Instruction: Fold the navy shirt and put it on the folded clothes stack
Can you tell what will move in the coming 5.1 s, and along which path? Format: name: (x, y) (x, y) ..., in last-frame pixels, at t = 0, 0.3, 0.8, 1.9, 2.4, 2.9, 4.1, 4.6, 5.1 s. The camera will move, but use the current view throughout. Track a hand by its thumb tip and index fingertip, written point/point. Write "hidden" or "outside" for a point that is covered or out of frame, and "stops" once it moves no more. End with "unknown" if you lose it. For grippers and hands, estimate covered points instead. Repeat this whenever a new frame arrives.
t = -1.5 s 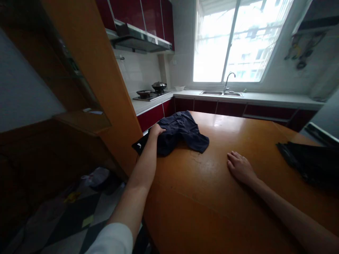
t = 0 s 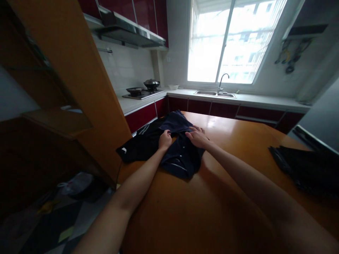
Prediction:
navy button-up shirt: (181, 143) (184, 145) (205, 140) (213, 137) (210, 143) (219, 146) (226, 141) (228, 143) (222, 144)
left hand: (168, 134)/(170, 131) (168, 133)/(170, 130) (183, 139)/(187, 139) (198, 147)/(200, 149) (197, 146)/(199, 150) (200, 147)/(201, 151) (193, 148)/(194, 148) (208, 159)/(209, 156) (181, 131)/(182, 131)
right hand: (187, 134)/(187, 137) (178, 127)/(180, 126) (222, 128)/(219, 126) (207, 148)/(208, 145) (213, 137)/(212, 132) (266, 157)/(274, 146) (243, 165)/(241, 164) (251, 163)/(250, 163) (251, 163)/(248, 161)

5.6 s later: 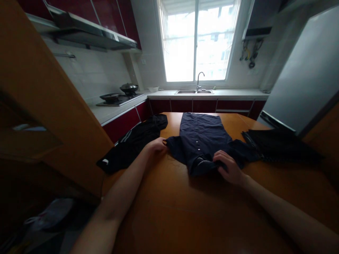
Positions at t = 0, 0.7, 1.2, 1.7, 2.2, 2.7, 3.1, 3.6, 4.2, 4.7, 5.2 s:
navy button-up shirt: (203, 141) (201, 141) (200, 157) (197, 175) (196, 168) (197, 172) (196, 171) (199, 167) (196, 159) stops
left hand: (169, 147)/(169, 144) (149, 123)/(153, 121) (149, 144)/(151, 141) (138, 162)/(138, 158) (176, 127)/(175, 126) (189, 125)/(188, 124) (192, 128)/(190, 127) (179, 120)/(178, 119) (176, 117)/(172, 116) (193, 129)/(193, 125) (185, 124)/(183, 121)
right hand: (219, 167)/(214, 164) (215, 177)/(207, 175) (214, 217)/(205, 215) (216, 160)/(213, 160) (224, 132)/(226, 132) (229, 128)/(230, 125) (232, 131)/(231, 128) (227, 124)/(229, 122) (225, 120)/(227, 118) (194, 132)/(195, 127) (218, 123)/(221, 120)

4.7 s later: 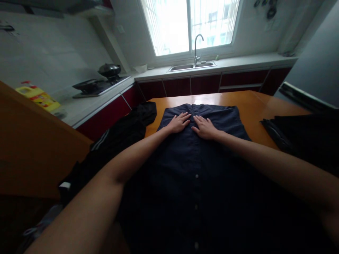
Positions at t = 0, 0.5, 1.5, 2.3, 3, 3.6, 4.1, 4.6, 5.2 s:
navy button-up shirt: (197, 159) (197, 159) (197, 159) (197, 159) (197, 159) (197, 159) (197, 159) (198, 159) (205, 180)
left hand: (190, 121)/(191, 115) (179, 115)/(176, 110) (198, 109)/(193, 105) (199, 111)/(200, 111) (198, 109)/(199, 105) (157, 146)/(159, 136) (111, 223)/(122, 191) (118, 206)/(131, 193) (85, 234)/(111, 213)
right hand: (192, 127)/(193, 117) (226, 109)/(229, 104) (204, 108)/(208, 104) (204, 109)/(204, 106) (226, 111)/(230, 106) (235, 151)/(232, 138) outside outside unknown

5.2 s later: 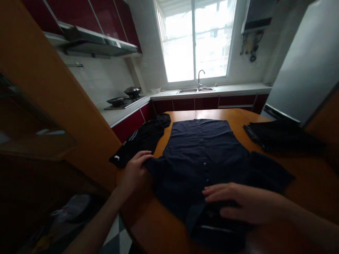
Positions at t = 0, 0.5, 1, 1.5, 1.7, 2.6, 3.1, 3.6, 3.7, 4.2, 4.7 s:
left hand: (146, 164)/(156, 158) (173, 147)/(174, 145) (171, 151)/(169, 154) (170, 152)/(166, 156) (170, 151)/(165, 156) (165, 190)/(174, 181) (164, 175)/(167, 176) (164, 155)/(163, 154) (161, 152)/(164, 150) (176, 163)/(175, 153) (177, 183)/(181, 166)
right hand: (223, 210)/(206, 199) (191, 161)/(190, 153) (193, 160)/(188, 160) (191, 158)/(188, 159) (185, 167)/(180, 164) (192, 155)/(187, 151) (187, 162)/(185, 154) (187, 162)/(185, 156) (187, 161)/(185, 156) (188, 160)/(185, 154) (184, 169)/(180, 158)

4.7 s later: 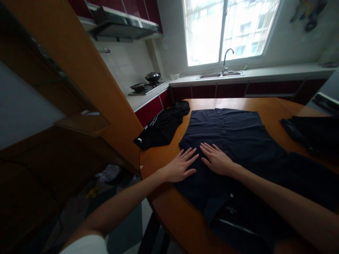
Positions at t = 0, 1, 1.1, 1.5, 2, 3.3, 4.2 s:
navy button-up shirt: (226, 160) (226, 160) (226, 160) (226, 160) (226, 160) (221, 155) (225, 155)
left hand: (196, 172)/(200, 156) (197, 140)/(199, 135) (202, 142)/(202, 135) (184, 126)/(187, 121) (198, 142)/(197, 133) (213, 158)/(216, 147) (212, 157)/(216, 147)
right hand: (202, 159)/(199, 147) (203, 158)/(200, 146) (203, 158)/(201, 145) (202, 157)/(199, 145) (202, 158)/(199, 146) (316, 172)/(325, 171) (295, 145)/(288, 142)

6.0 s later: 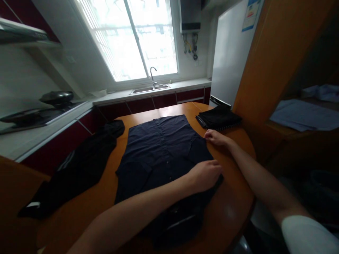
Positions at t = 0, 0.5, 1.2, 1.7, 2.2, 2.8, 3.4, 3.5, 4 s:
left hand: (218, 172)/(220, 175) (188, 160)/(198, 157) (190, 142)/(194, 140) (207, 141)/(204, 141) (212, 153)/(209, 142) (219, 176)/(220, 158) (217, 171)/(220, 158) (216, 170)/(219, 158) (206, 153)/(202, 144)
right hand: (206, 138)/(205, 140) (206, 139)/(204, 140) (206, 137)/(205, 139) (208, 134)/(207, 136) (208, 134)/(207, 136) (199, 137)/(201, 139) (200, 134)/(202, 137) (198, 137)/(200, 139) (204, 132)/(205, 136)

